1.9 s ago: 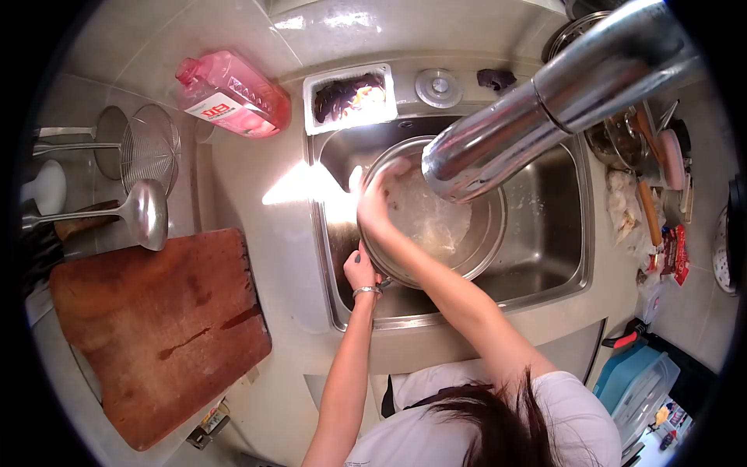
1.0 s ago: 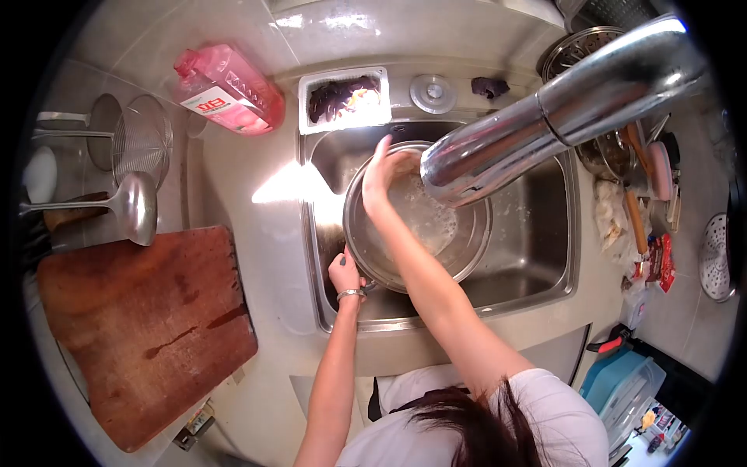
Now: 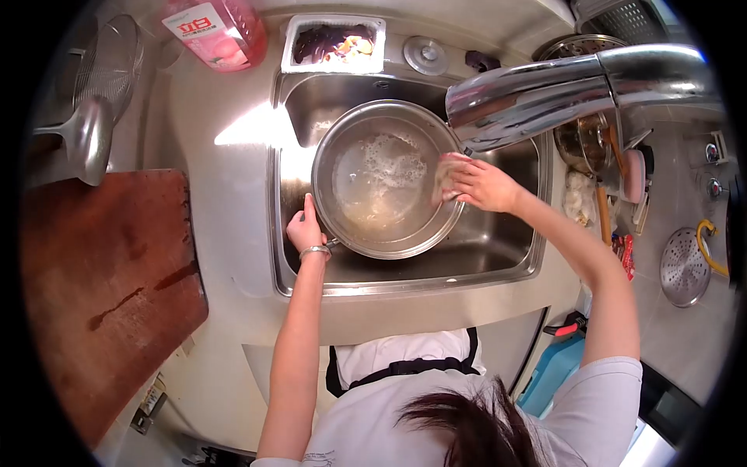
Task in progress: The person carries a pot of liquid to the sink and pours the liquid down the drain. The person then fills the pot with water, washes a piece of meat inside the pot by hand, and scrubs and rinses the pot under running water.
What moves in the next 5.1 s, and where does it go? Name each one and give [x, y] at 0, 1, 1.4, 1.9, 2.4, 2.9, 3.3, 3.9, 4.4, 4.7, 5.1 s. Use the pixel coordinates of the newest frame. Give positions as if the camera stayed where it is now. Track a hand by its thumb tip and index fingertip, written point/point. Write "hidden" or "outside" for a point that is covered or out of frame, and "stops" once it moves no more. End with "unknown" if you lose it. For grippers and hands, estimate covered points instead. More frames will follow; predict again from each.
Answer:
stainless steel pot: [389, 179] [394, 187] [393, 186] [396, 190] stops
white dishcloth with red trim: [445, 179] [443, 212] [401, 126] [446, 163] [417, 144] [405, 219] [371, 159] [361, 177] [358, 192] [381, 167] [398, 171]
left hand: [307, 196]/[317, 213] [309, 195]/[314, 221] [311, 196]/[316, 222] [313, 195]/[320, 219] [310, 196]/[316, 222] [312, 196]/[320, 221] [315, 192]/[321, 217] [310, 196]/[314, 222] [313, 203]/[321, 226] [321, 231]/[321, 235] [320, 212]/[315, 212]
right hand: [460, 202]/[453, 187] [472, 216]/[459, 208] [439, 129]/[421, 117] [444, 163]/[432, 154] [448, 172]/[438, 158] [389, 246]/[385, 242] [364, 180]/[362, 172] [368, 173]/[369, 165] [362, 189]/[363, 182] [399, 156]/[402, 154] [408, 157]/[407, 154]

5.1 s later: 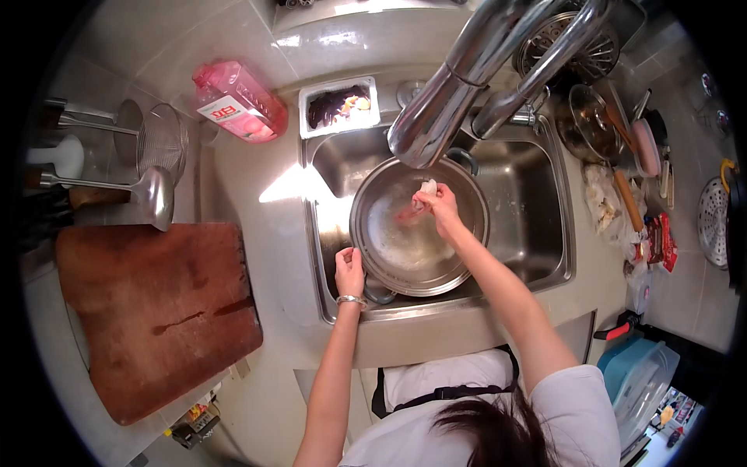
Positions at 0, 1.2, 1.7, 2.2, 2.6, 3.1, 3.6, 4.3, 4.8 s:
white dishcloth with red trim: [417, 204] [444, 237] [444, 237] [438, 213] [375, 213] [376, 192] [360, 190] [375, 246] [374, 200]
left hand: [354, 249]/[352, 250] [375, 262]/[367, 252] [374, 258]/[366, 247] [373, 260]/[366, 247] [375, 263]/[368, 253] stops
right hand: [421, 190]/[422, 188] [429, 253]/[433, 248] [431, 242]/[431, 233] [441, 214]/[432, 203] [373, 220]/[368, 216] [378, 180]/[391, 179] [357, 180]/[394, 180] [369, 233]/[370, 242] [379, 185]/[378, 183]

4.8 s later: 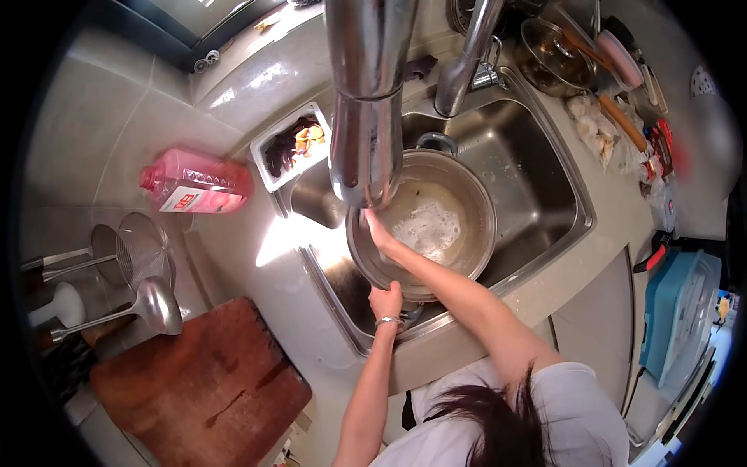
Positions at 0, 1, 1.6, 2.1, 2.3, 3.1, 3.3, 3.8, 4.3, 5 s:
white dishcloth with red trim: [369, 218] [431, 181] [459, 215] [434, 225] stops
steel wool scourer: outside outside outside outside outside [392, 266] [376, 252] [376, 201] [371, 260] [350, 237]
right hand: [366, 204]/[366, 200] [455, 192]/[447, 185] [469, 249]/[465, 240] [353, 60]/[353, 46] outside [388, 262]/[391, 253] [369, 244]/[373, 248] [369, 206]/[371, 202] [374, 261]/[367, 248] [358, 234]/[348, 226]

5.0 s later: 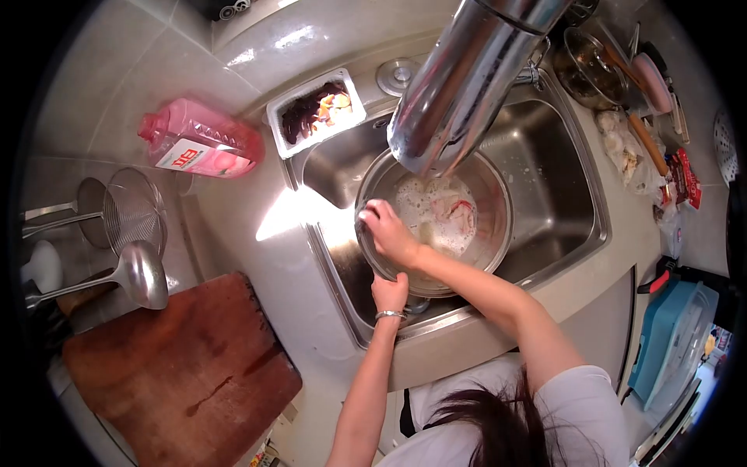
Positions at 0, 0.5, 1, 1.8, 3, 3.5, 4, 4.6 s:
steel wool scourer: [365, 218] [383, 155] hidden hidden [476, 220] [421, 163] [459, 169] [424, 269]
left hand: [399, 272]/[387, 264] [399, 273]/[386, 263] [402, 271]/[389, 262] [405, 272]/[393, 265] [393, 269]/[377, 252] [390, 267]/[376, 249] stops
right hand: [374, 217]/[365, 206] [384, 176]/[386, 170] [386, 171]/[393, 169] [384, 164]/[376, 161] [449, 261]/[461, 255] [460, 186]/[438, 167] [471, 206]/[464, 185] [438, 273]/[438, 270]

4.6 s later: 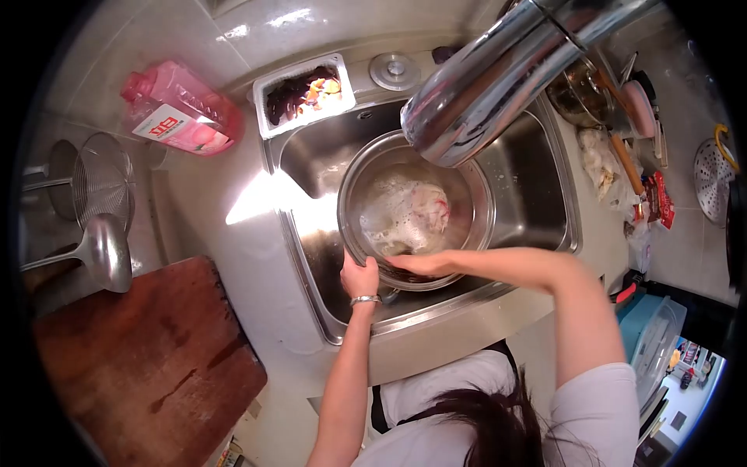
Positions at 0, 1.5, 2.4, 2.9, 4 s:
steel wool scourer: [394, 265] [366, 194] [429, 230] [424, 233] [384, 222]
right hand: [410, 270]/[409, 267] [378, 207]/[368, 196] [424, 230]/[424, 228] [426, 240]/[425, 235] [396, 224]/[393, 219]

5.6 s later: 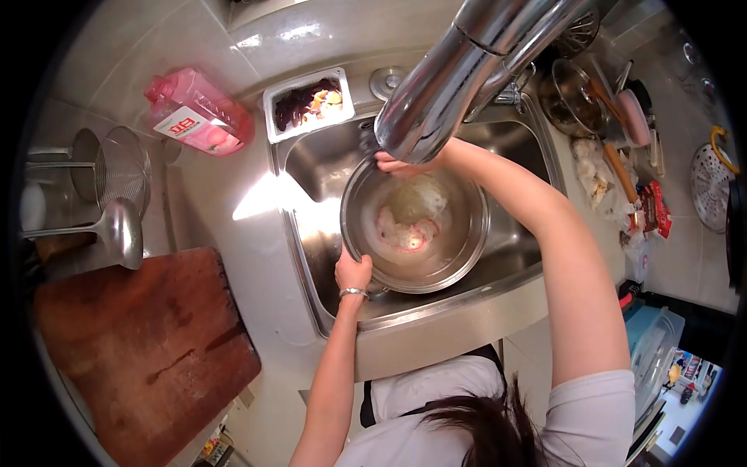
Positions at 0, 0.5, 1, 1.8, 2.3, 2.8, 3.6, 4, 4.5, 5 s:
white dishcloth with red trim: [407, 231] [407, 231] [407, 231] [407, 231] [407, 231] [407, 231] [372, 217] [432, 200] [423, 189] [387, 240]
steel wool scourer: [371, 145] [418, 167] [453, 167] [364, 274] [359, 158] [521, 147] hidden hidden hidden hidden
left hand: [363, 256]/[352, 237] [366, 258]/[355, 242] [365, 258]/[351, 239] [323, 244]/[356, 239] [338, 241]/[362, 253] [367, 253]/[361, 246] [363, 252]/[350, 237] [364, 247]/[353, 236] [366, 247]/[353, 231] [370, 248]/[361, 235]
right hand: [410, 168]/[399, 166] [431, 170]/[413, 155] [454, 181]/[450, 169] [379, 276]/[373, 263] [362, 176]/[368, 168] [514, 154]/[520, 146] [377, 234]/[374, 231] [439, 232]/[436, 222] [423, 205]/[421, 194] [379, 255]/[382, 256]

